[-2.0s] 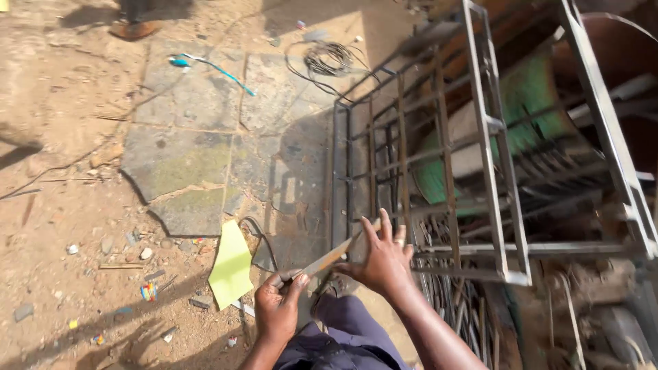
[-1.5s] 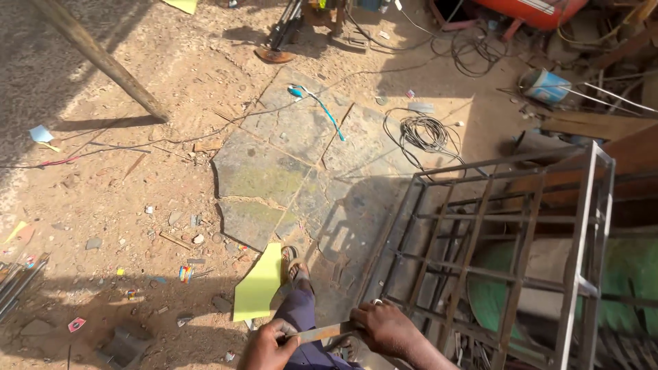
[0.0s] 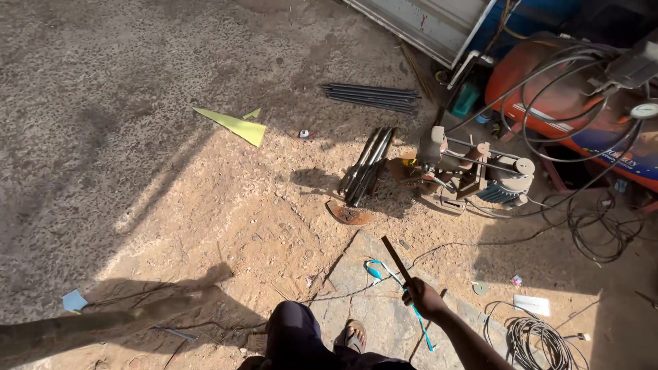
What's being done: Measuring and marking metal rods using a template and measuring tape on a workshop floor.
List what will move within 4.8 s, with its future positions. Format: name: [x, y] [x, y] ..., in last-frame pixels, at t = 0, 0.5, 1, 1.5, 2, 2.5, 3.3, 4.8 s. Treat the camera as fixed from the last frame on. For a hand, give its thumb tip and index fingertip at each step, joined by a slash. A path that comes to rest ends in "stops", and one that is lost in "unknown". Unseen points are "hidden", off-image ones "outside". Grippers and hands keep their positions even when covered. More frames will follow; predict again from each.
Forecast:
flat rusty metal strip: [397, 262] [344, 204] [327, 169] [326, 77] [311, 113] [320, 159] stops
small white tape measure: [304, 134] [304, 134] [304, 134] [304, 134] [304, 134] [310, 135] [318, 149] [325, 140]
left hand: [273, 367]/[270, 360] [220, 207]/[219, 205] [229, 46]/[230, 48] outside [289, 53]/[288, 53] [306, 127]/[307, 133] [319, 143]/[321, 144] [324, 136]/[327, 136]
right hand: [409, 285]/[405, 289] [342, 201]/[341, 209] [323, 154]/[324, 158] [320, 49]/[325, 53] [310, 90]/[317, 95] [324, 150]/[328, 150] [310, 174]/[310, 178] [321, 164]/[322, 166]

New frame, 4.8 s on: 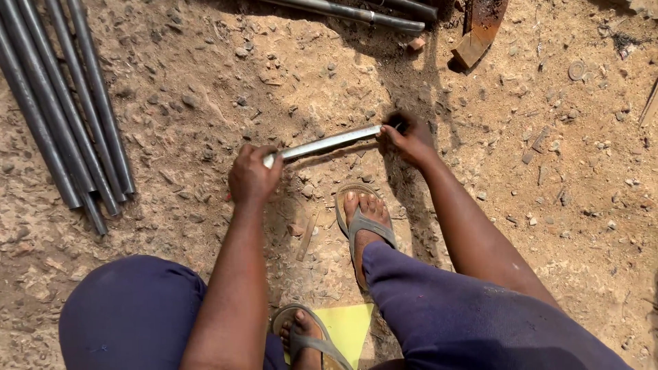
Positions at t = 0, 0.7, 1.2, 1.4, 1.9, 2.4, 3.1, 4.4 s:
small piece of white chalk: hidden hidden hidden hidden hidden hidden [388, 117] [370, 126]
right hand: [382, 129]/[385, 125] [367, 124]/[368, 119] [369, 122]/[369, 117] [370, 121]/[372, 117] [372, 120]/[374, 118] [373, 123]/[376, 121] [386, 121]/[388, 120] [367, 126]/[373, 125]

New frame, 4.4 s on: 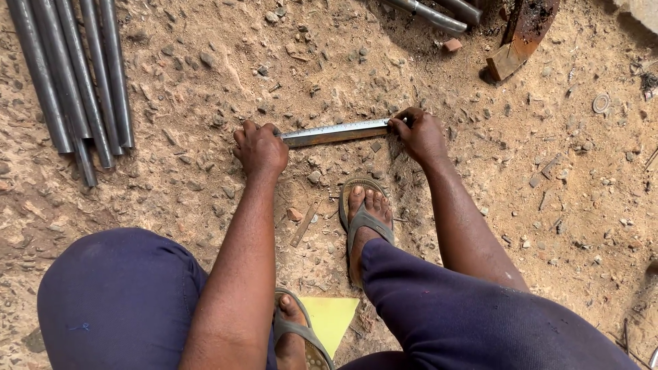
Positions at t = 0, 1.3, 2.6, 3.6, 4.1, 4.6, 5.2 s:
small piece of white chalk: [391, 123] hidden [368, 132] stops
right hand: [391, 123]/[396, 123] [371, 137]/[369, 132] stops

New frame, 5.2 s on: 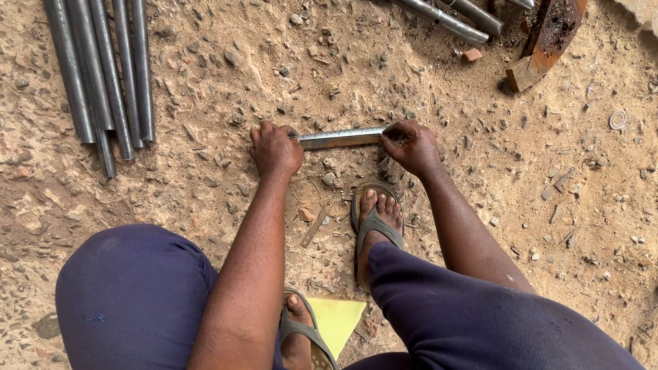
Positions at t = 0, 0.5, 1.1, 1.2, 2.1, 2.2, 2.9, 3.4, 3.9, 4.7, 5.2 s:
small piece of white chalk: [382, 135] [381, 140] [350, 139] [350, 139] [354, 137] [355, 138] [354, 147] [320, 142] [347, 130] [340, 139] [353, 133]
right hand: [384, 138]/[385, 136] [386, 146]/[387, 143] [353, 144]/[355, 140] [353, 144]/[355, 141] [357, 139]/[359, 137] [356, 138]/[358, 138] [357, 151]/[357, 149] [325, 145]/[325, 144] [347, 131]/[349, 131] [342, 140]/[344, 140] [353, 133]/[355, 130]

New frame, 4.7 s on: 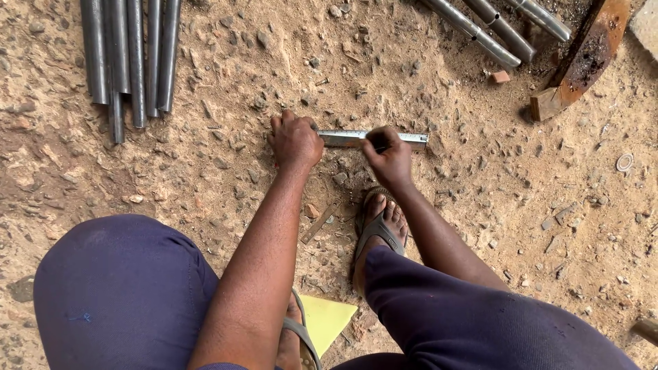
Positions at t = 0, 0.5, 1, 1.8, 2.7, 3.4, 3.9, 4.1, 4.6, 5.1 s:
small piece of white chalk: [363, 141] [377, 137] [436, 132] [361, 143] [357, 146] [350, 167] [356, 139] [350, 139] [328, 139] [333, 147]
right hand: [365, 142]/[367, 142] [377, 136]/[380, 134] [434, 135]/[440, 137] [363, 145]/[364, 140] [350, 139]/[354, 140] [351, 171]/[351, 166] [358, 144]/[357, 141] [353, 145]/[354, 142] [330, 142]/[330, 139] [325, 138]/[326, 135]

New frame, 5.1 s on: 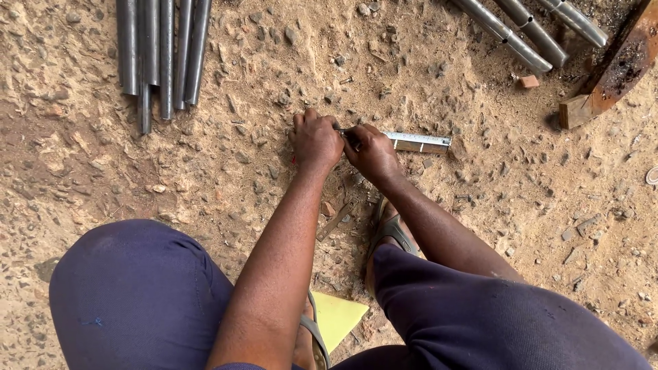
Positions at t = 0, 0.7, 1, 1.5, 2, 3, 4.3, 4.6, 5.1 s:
flat rusty metal strip: [401, 146] [401, 146] [401, 146] [401, 146] [404, 142] [419, 133] [441, 115] [445, 146] [432, 152]
small white tape measure: [341, 132] [345, 133] [351, 131] [356, 107] [288, 118] [295, 130] stops
small piece of white chalk: [354, 148] [360, 161] [372, 166] [393, 164] [393, 164] [393, 164] hidden hidden hidden
left hand: [338, 140]/[334, 132] [338, 140]/[336, 133] [335, 132]/[332, 129] [351, 107]/[346, 113] [297, 113]/[281, 103] [272, 95]/[246, 92] [423, 145]/[413, 132] [411, 132]/[446, 62] [345, 116]/[355, 101]
right hand: [345, 138]/[347, 135] [363, 164]/[364, 161] [375, 172]/[376, 168] [413, 166]/[420, 155] [441, 153]/[445, 141] [428, 192]/[420, 191] [404, 188]/[406, 177] [424, 188]/[417, 181] [449, 184]/[441, 188]

